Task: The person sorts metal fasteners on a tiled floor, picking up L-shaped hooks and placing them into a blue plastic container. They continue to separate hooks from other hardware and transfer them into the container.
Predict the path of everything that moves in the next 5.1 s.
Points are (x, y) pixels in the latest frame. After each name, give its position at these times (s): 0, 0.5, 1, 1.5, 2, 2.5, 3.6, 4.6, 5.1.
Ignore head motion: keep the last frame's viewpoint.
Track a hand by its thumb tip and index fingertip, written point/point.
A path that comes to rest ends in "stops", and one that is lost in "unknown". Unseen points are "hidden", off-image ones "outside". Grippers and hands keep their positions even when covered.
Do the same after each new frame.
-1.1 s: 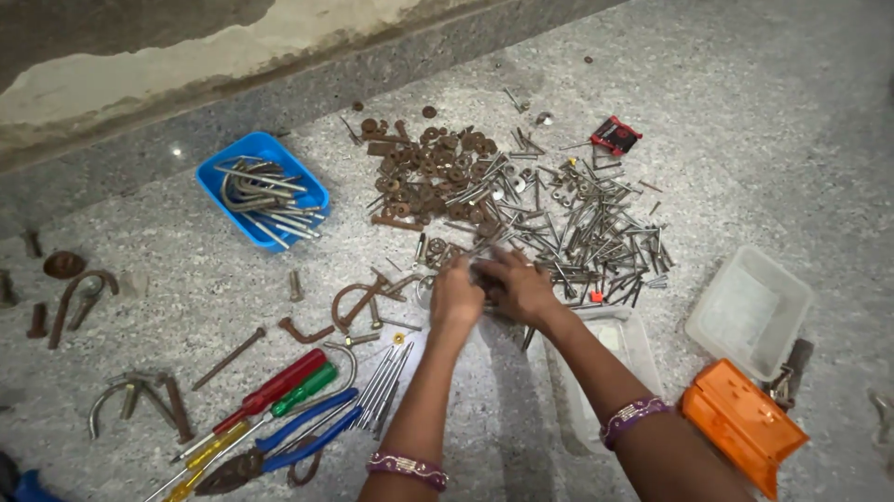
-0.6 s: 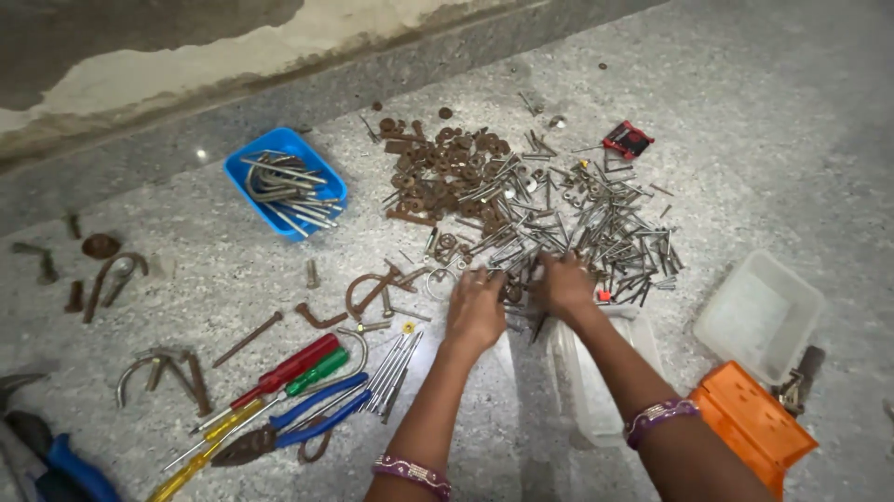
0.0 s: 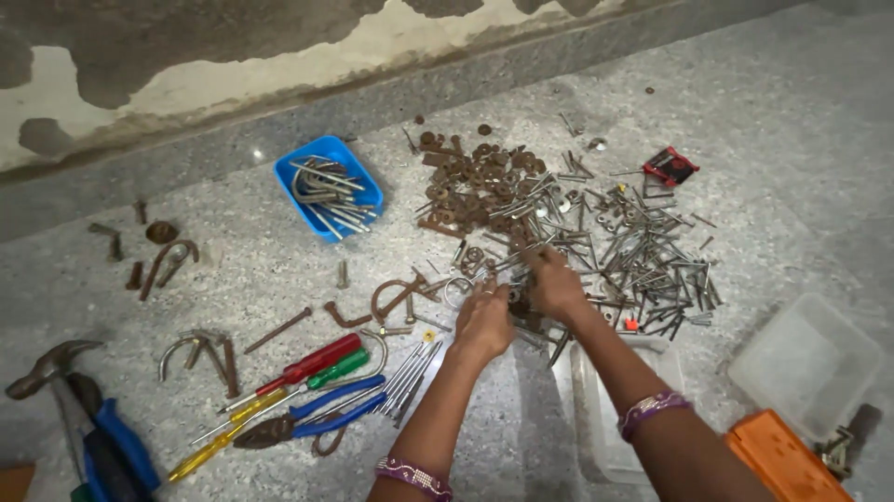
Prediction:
clear rectangular plastic container with small sticker: (627, 409) (627, 409) (627, 409) (637, 362) (712, 256) (766, 243) (719, 235) (718, 243) (718, 243)
straight steel nail: hidden hidden hidden hidden hidden hidden hidden (708, 219) (717, 244)
left hand: (502, 315)/(503, 288) (522, 318)/(516, 288) (587, 358)/(584, 344) (608, 344)/(594, 323) (668, 251)/(663, 245) (729, 258)/(721, 223) (695, 252)/(685, 233) (642, 234)/(648, 228) (683, 271)/(684, 250)
right hand: (534, 283)/(526, 249) (550, 283)/(537, 263) (626, 333)/(623, 313) (681, 330)/(683, 305) (752, 298)/(756, 284) (808, 275)/(815, 268) (761, 246)/(772, 229) (701, 221)/(706, 216) (721, 260)/(720, 249)

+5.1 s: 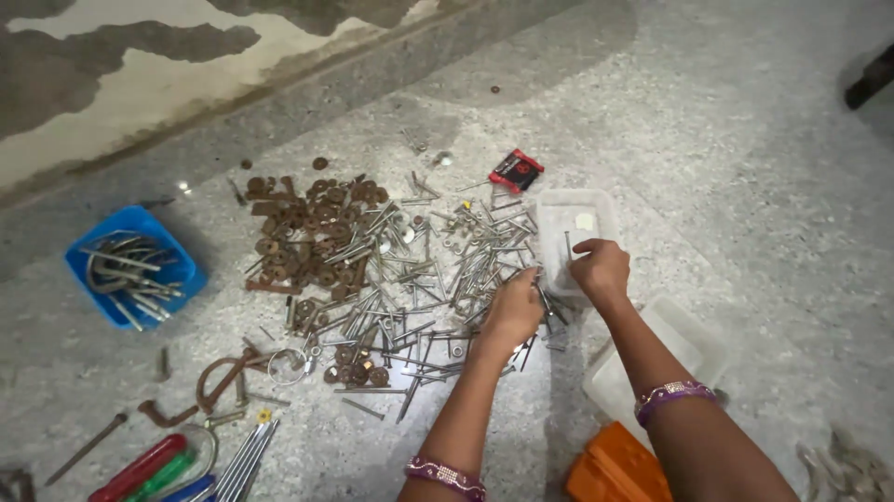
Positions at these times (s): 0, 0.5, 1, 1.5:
left hand: (532, 288)/(533, 264) (484, 279)/(484, 256) (464, 280)/(464, 261) (467, 278)/(467, 257)
right hand: (578, 261)/(577, 249) (577, 272)/(581, 255) (508, 278)/(494, 271) (507, 272)/(501, 264)

